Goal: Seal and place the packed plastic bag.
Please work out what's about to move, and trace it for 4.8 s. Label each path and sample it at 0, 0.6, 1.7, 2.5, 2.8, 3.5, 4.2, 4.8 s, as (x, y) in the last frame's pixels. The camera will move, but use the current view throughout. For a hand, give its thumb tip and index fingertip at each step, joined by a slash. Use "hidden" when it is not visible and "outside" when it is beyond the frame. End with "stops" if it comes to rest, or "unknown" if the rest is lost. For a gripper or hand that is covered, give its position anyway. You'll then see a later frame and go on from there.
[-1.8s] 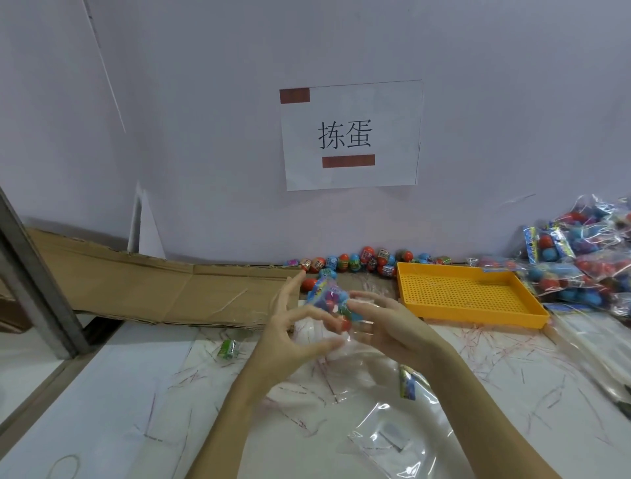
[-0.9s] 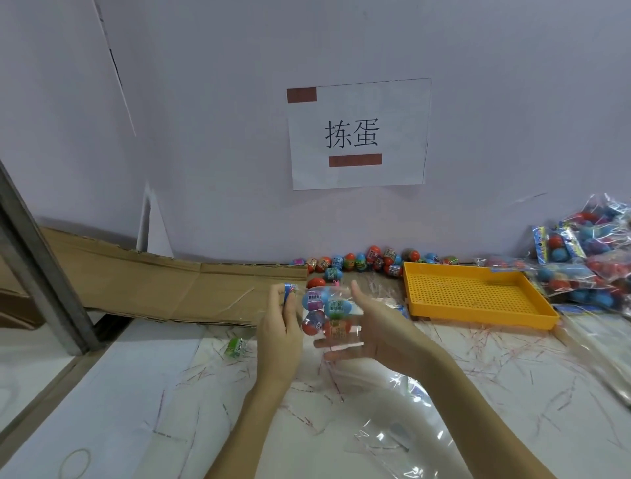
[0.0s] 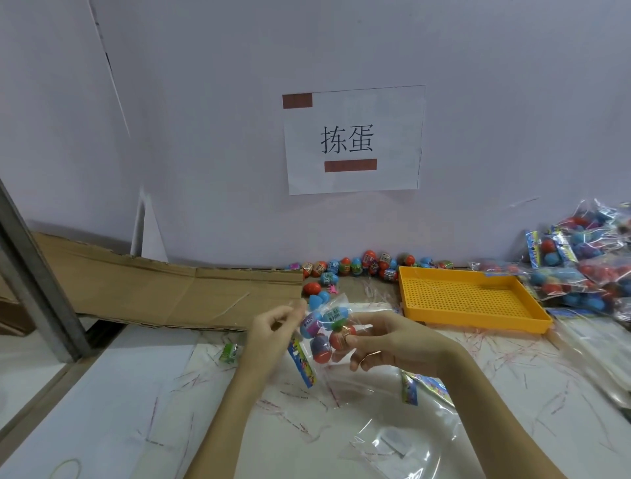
clear bag of toy eggs with blue header: (321, 334) (362, 261) hidden hidden hidden hidden hidden hidden
clear plastic bag with blue header: hidden (361, 336) (345, 331) (323, 317) (321, 344) (311, 342) (309, 330) (302, 319)
left hand: (302, 300)/(310, 322) (293, 303)/(303, 300) (333, 337)/(333, 318) (317, 306)/(315, 305) (318, 323)/(324, 324) (321, 324)/(305, 337) (317, 329)/(308, 297) (306, 313)/(297, 283)
right hand: (343, 338)/(330, 329) (399, 269)/(377, 263) (336, 339)/(329, 329) (342, 297)/(333, 298) (338, 300)/(331, 289) (326, 307)/(326, 309) (336, 299)/(328, 309) (331, 311)/(325, 319)

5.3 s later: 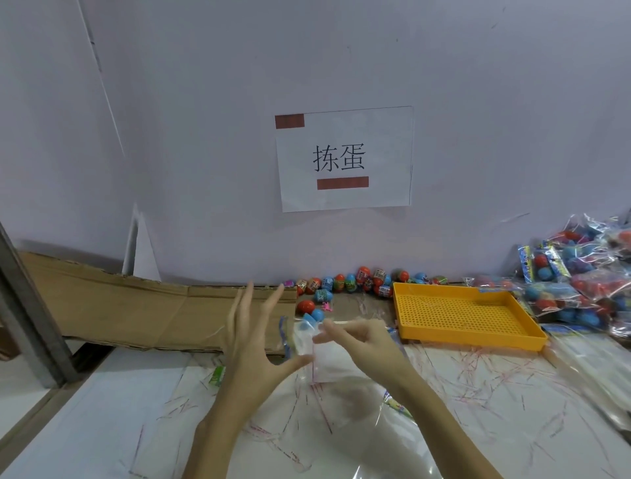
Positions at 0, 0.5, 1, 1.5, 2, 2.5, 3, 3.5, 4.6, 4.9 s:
clear plastic bag with blue header: (304, 338) (298, 333) (273, 344) (283, 338) (305, 339) (306, 343) (305, 350) (288, 327) (300, 336) (306, 343)
blue and green toy egg: (323, 296) (323, 296) (318, 295) (324, 280) (316, 323) (304, 340) (297, 358) (274, 340) (286, 347) (293, 351)
red and green toy egg: (363, 275) (363, 275) (363, 275) (363, 275) (363, 275) (363, 275) (363, 275) hidden (336, 302) (324, 319)
left hand: (316, 351)/(282, 284) (297, 337)/(297, 324) (287, 336)/(273, 322) (294, 338)/(281, 327) (318, 346)/(306, 309) (321, 349)/(315, 317) (326, 355)/(319, 319) (301, 331)/(284, 320) (315, 344)/(299, 316) (323, 351)/(308, 307)
right hand: (321, 321)/(312, 335) (331, 300)/(312, 314) (319, 305)/(313, 286) (322, 282)/(327, 271) (317, 333)/(315, 311) (315, 346)/(311, 333) (310, 344)/(305, 335) (349, 289)/(347, 277) (338, 309)/(340, 289) (332, 329)/(327, 309)

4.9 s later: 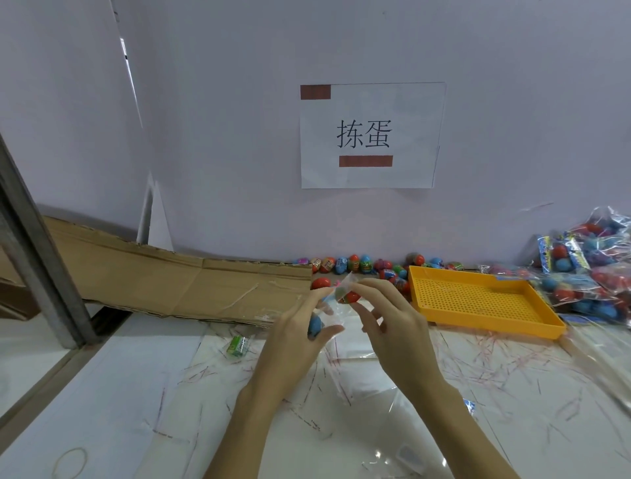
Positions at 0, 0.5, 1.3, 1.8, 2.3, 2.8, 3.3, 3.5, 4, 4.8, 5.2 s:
clear plastic bag with blue header: (327, 318) (334, 319) (326, 316) (315, 316) (316, 314) (326, 319) (323, 320) (317, 310) (314, 326) (317, 320) (325, 319)
blue and green toy egg: (314, 325) (316, 325) (310, 327) (299, 324) (303, 322) (315, 328) (312, 336) (311, 339) (308, 347) hidden hidden
red and green toy egg: (347, 295) (338, 322) (326, 327) (316, 319) (318, 321) (321, 327) (323, 333) (324, 336) (326, 337) (325, 341) (330, 339)
red toy egg with blue label: (402, 286) (402, 286) (402, 286) (385, 275) (373, 270) (340, 300) (315, 324) (304, 317) (301, 312) (309, 318) (313, 321)
red toy egg with blue label: (388, 276) (388, 276) (388, 276) (388, 276) (388, 276) (388, 276) (388, 276) (386, 279) (381, 286) (333, 296) (332, 306)
left hand: (345, 326)/(329, 283) (351, 329)/(343, 290) (336, 334)/(327, 293) (333, 321)/(318, 299) (339, 326)/(322, 301) (352, 327)/(335, 293) (336, 324)/(330, 306) (331, 307)/(314, 300) (328, 308)/(316, 306) (335, 316)/(316, 290) (334, 318)/(327, 284)
right hand: (356, 305)/(352, 286) (353, 322)/(335, 311) (352, 305)/(331, 292) (394, 282)/(391, 280) (368, 272)/(375, 259) (340, 309)/(338, 286) (336, 310)/(323, 309) (355, 271)/(345, 267) (384, 280)/(384, 269) (332, 305)/(330, 282) (356, 300)/(338, 286)

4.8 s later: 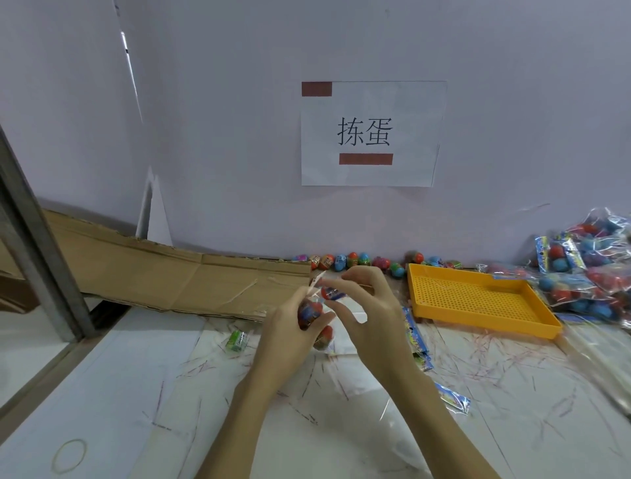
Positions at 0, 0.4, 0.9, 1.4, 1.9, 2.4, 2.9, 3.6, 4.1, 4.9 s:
clear plastic bag with blue header: (315, 316) (323, 315) (322, 319) (303, 308) (328, 335) (338, 336) (342, 349) (333, 347) (316, 331) (333, 337)
blue and green toy egg: hidden hidden hidden (305, 326) (319, 349) (335, 357) (349, 369) (330, 365) (309, 347) (328, 354)
red and green toy egg: (323, 337) (328, 334) (329, 340) (323, 314) (341, 343) (353, 355) (351, 357) (348, 361) (329, 345) (347, 350)
red toy egg with blue label: (309, 313) (311, 315) (303, 316) (308, 324) (313, 333) (327, 330) (340, 339) (324, 338) (304, 324) (320, 328)
red toy egg with blue label: (332, 292) (331, 302) (321, 310) (307, 297) (331, 322) (347, 328) (345, 332) (342, 336) (325, 321) (341, 327)
left hand: (333, 313)/(315, 286) (333, 314)/(326, 280) (339, 312)/(332, 289) (304, 286)/(304, 285) (330, 298)/(326, 295) (313, 295)/(317, 293) (331, 310)/(336, 298) (313, 310)/(322, 304) (292, 294)/(300, 287) (309, 303)/(313, 292)
right hand: (331, 301)/(329, 278) (355, 296)/(337, 282) (343, 303)/(330, 293) (335, 304)/(328, 303) (340, 295)/(337, 287) (346, 294)/(352, 278) (335, 309)/(336, 298) (370, 294)/(371, 293) (396, 308)/(399, 308) (353, 305)/(349, 302)

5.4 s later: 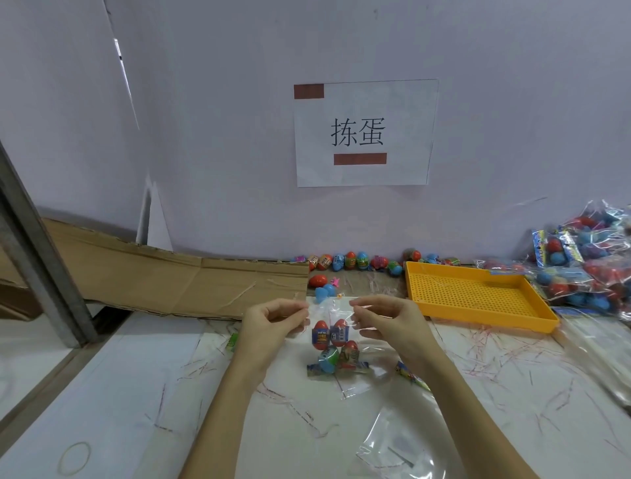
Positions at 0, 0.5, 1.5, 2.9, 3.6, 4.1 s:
clear plastic bag with blue header: (333, 343) (333, 342) (329, 338) (317, 328) (329, 320) (335, 317)
blue and green toy egg: (329, 360) (328, 360) (324, 354) (328, 338) (342, 320) (341, 312)
red and green toy egg: (349, 356) (348, 354) (343, 348) (327, 316) stops
red toy egg with blue label: (320, 335) (321, 334) (317, 329) (303, 341) (338, 345) (351, 335)
red toy egg with blue label: (339, 333) (340, 333) (335, 327) (304, 321) (319, 336) (333, 338)
left hand: (305, 312)/(307, 304) (299, 319)/(306, 307) (306, 315)/(306, 298) (302, 292)/(300, 302) (303, 291)/(309, 289) (306, 292)/(309, 295)
right hand: (355, 307)/(351, 302) (359, 309)/(353, 299) (348, 313)/(345, 309) (335, 307)/(335, 306) (349, 302)/(341, 290) (346, 292)/(343, 285)

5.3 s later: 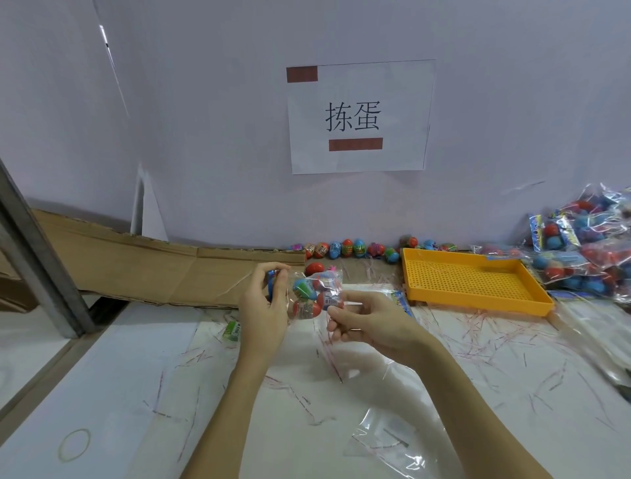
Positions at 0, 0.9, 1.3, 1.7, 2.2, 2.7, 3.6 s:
clear plastic bag with blue header: (308, 293) (314, 294) (320, 276) (316, 306) (309, 301) (316, 301) (320, 298)
blue and green toy egg: (304, 288) (307, 299) (314, 277) (305, 316) (300, 311) (311, 304) (313, 295)
red and green toy egg: (299, 309) hidden hidden (307, 295) (300, 290) (326, 292) (330, 286)
red toy egg with blue label: hidden hidden (320, 298) (329, 326) (322, 319) (314, 325) (322, 317)
red toy egg with blue label: hidden hidden (334, 283) (332, 305) (326, 295) (332, 318) (337, 305)
left hand: (283, 271)/(288, 269) (305, 273)/(303, 270) (279, 258)/(292, 255) (280, 272)/(289, 286) (274, 270)/(280, 284) (310, 281)/(303, 279) (275, 280)/(288, 282)
right hand: (329, 310)/(321, 305) (344, 279)/(324, 280) (340, 290)/(345, 262) (345, 278)/(325, 285) (328, 315)/(322, 287) (333, 302)/(331, 306) (331, 297)/(329, 296)

